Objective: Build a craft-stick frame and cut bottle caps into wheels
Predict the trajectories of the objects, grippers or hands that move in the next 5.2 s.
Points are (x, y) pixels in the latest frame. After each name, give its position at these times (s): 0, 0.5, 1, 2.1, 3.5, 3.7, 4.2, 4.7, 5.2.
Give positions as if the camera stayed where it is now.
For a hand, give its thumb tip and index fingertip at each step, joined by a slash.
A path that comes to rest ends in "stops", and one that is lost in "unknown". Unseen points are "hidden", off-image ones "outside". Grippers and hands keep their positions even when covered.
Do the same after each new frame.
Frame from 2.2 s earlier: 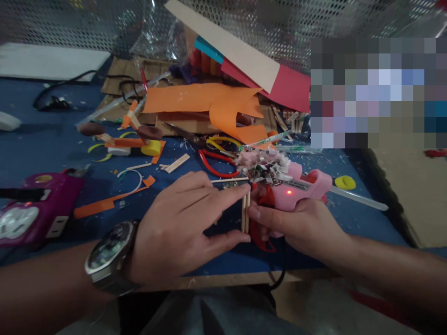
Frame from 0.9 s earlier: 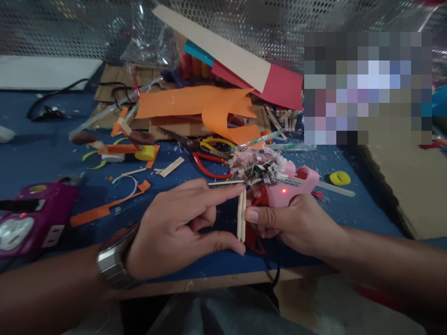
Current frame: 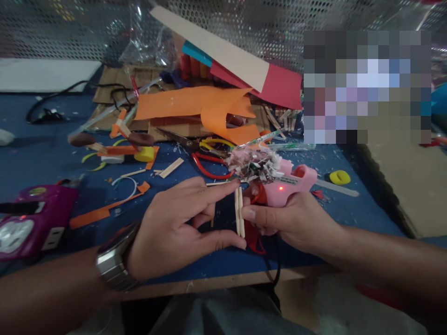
pink hot glue gun: (275, 181) (275, 183) (276, 185) (274, 179) (277, 178) (278, 175) (288, 169) (285, 167) (281, 164)
bundle of short wooden sticks: (240, 212) (237, 207) (237, 206) (241, 212) (236, 219) (227, 210) (198, 183) (177, 154) (189, 161)
left hand: (252, 240)/(246, 187) (251, 232)/(240, 186) (250, 233)/(238, 186) (252, 236)/(243, 185) (245, 242)/(244, 192) (238, 234)/(240, 184) (207, 203)/(204, 161) (163, 135)/(157, 187) (175, 156)/(190, 185)
right hand: (234, 221)/(247, 214) (230, 221)/(242, 216) (229, 222)/(241, 216) (235, 213)/(248, 212) (237, 208)/(244, 207) (242, 196)/(247, 199) (259, 179)/(261, 190) (261, 179)/(262, 195) (266, 169)/(256, 187)

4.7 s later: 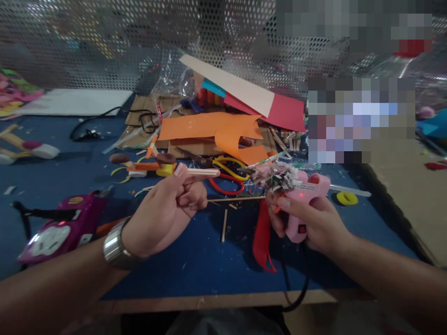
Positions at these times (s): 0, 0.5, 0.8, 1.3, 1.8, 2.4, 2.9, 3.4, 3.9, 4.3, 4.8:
pink hot glue gun: (295, 187) (291, 184) (288, 185) (284, 187) (281, 193) (285, 193) (285, 194) (282, 194) (286, 178) (284, 175) (290, 179)
bundle of short wooden sticks: (203, 173) (211, 180) (223, 197) (232, 210) (251, 233) (250, 233) (251, 235) (251, 237) (224, 213) (218, 216) (219, 216)
left hand: (196, 160)/(183, 200) (204, 176)/(209, 200) (233, 205)/(226, 191) (245, 227)/(224, 199) (260, 260)/(251, 210) (257, 253)/(254, 211) (253, 249)/(267, 219) (257, 259)/(261, 218) (228, 229)/(226, 198) (220, 233)/(219, 197) (215, 230)/(222, 201)
right hand: (273, 197)/(273, 211) (277, 188)/(267, 204) (280, 193)/(266, 204) (262, 209)/(261, 206) (249, 222)/(252, 213) (248, 228)/(254, 217) (248, 229)/(257, 214) (248, 229)/(253, 213) (283, 195)/(270, 199) (282, 196)/(274, 199) (289, 201)/(279, 209)

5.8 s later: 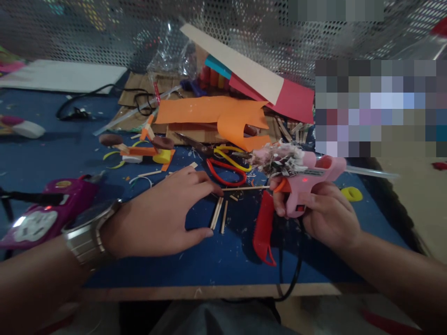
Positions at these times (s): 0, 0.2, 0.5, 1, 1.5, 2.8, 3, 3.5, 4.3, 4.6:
pink hot glue gun: (298, 171) (298, 172) (298, 172) (298, 172) (297, 171) (296, 172) (296, 172) (296, 173) (302, 203) (302, 209)
bundle of short wooden sticks: (217, 213) (217, 216) (216, 222) (217, 219) (218, 221) (219, 220) (221, 218) (222, 216) (222, 200) (222, 200)
left hand: (213, 227)/(222, 194) (213, 230)/(220, 202) (212, 242)/(217, 203) (217, 231)/(221, 205) (215, 228)/(224, 209) (218, 237)/(224, 206) (220, 239)/(223, 204) (222, 235)/(226, 201) (232, 227)/(221, 180) (236, 237)/(222, 180)
right hand: (294, 193)/(288, 207) (295, 193)/(287, 208) (295, 194)/(287, 204) (295, 194)/(280, 195) (292, 194)/(276, 188) (293, 196)/(280, 196) (292, 196)/(292, 211) (293, 195)/(294, 212) (284, 226)/(262, 221) (279, 238)/(266, 230)

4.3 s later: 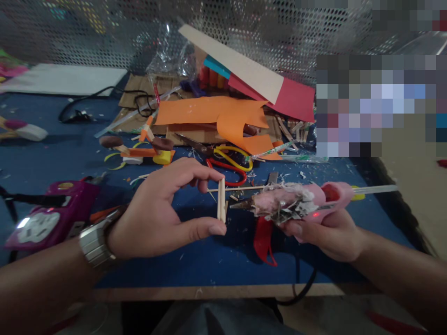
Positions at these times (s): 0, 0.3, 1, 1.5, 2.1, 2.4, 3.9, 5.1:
pink hot glue gun: (302, 203) (303, 209) (302, 212) (302, 212) (302, 213) (303, 212) (304, 206) (305, 201)
bundle of short wooden sticks: (221, 200) (221, 200) (223, 202) (222, 200) (222, 201) (222, 203) (224, 216) (225, 223)
left hand: (231, 228)/(221, 181) (235, 237)/(221, 180) (236, 240)/(223, 181) (236, 242)/(221, 183) (237, 241)/(222, 182) (235, 247)/(223, 183) (234, 262)/(229, 189) (237, 276)/(232, 195)
right hand: (284, 226)/(262, 221) (279, 238)/(265, 231) (279, 242)/(253, 220) (278, 239)/(257, 217) (280, 240)/(256, 217) (278, 237)/(257, 218) (278, 231)/(259, 210) (283, 222)/(267, 216)

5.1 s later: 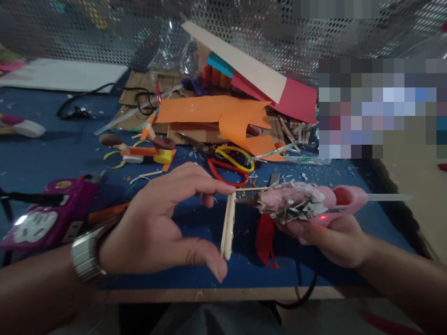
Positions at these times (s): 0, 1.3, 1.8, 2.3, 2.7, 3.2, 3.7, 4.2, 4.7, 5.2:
pink hot glue gun: (309, 204) (311, 206) (313, 207) (313, 204) (313, 203) (311, 204) (310, 205) (308, 205) (311, 216) (310, 220)
bundle of short wooden sticks: (228, 225) (228, 226) (228, 226) (227, 229) (227, 229) (228, 224) (229, 224) (229, 223) (229, 217) (228, 215)
left hand: (241, 281)/(236, 197) (240, 279)/(239, 196) (238, 277)/(239, 195) (237, 279)/(234, 197) (237, 278)/(233, 196) (239, 271)/(239, 193) (238, 267)/(239, 194) (238, 267)/(239, 194) (238, 268)/(236, 189) (239, 266)/(236, 188)
right hand: (286, 224)/(270, 219) (283, 228)/(272, 220) (283, 230)/(268, 227) (284, 224)/(291, 241) (283, 222)/(291, 237) unknown

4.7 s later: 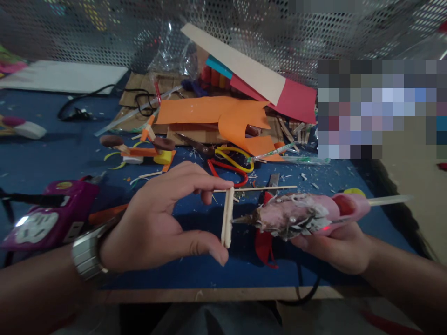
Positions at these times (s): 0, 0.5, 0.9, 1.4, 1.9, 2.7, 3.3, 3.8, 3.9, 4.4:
pink hot glue gun: (310, 216) (309, 220) (307, 209) (305, 199) (306, 196) (305, 205) (314, 190) (369, 198) (367, 203) (343, 202)
bundle of short wooden sticks: (228, 217) (227, 215) (228, 219) (228, 221) (227, 220) (227, 207) (219, 184) (219, 185) (220, 186) (213, 180)
left hand: (237, 267)/(235, 189) (238, 266)/(235, 188) (236, 271)/(237, 190) (236, 271)/(239, 191) (234, 274)/(238, 191) (238, 253)/(233, 183) (228, 210)/(219, 163) (230, 211)/(218, 164) (230, 210)/(219, 165) (225, 207)/(215, 160)
right hand: (283, 240)/(265, 229) (283, 245)/(263, 233) (281, 236)/(263, 214) (284, 220)/(270, 211) (284, 215)/(271, 211) (282, 228)/(264, 208) (316, 208)/(292, 212) (363, 197)/(355, 196) (359, 203)/(352, 201) (363, 213)/(372, 232)

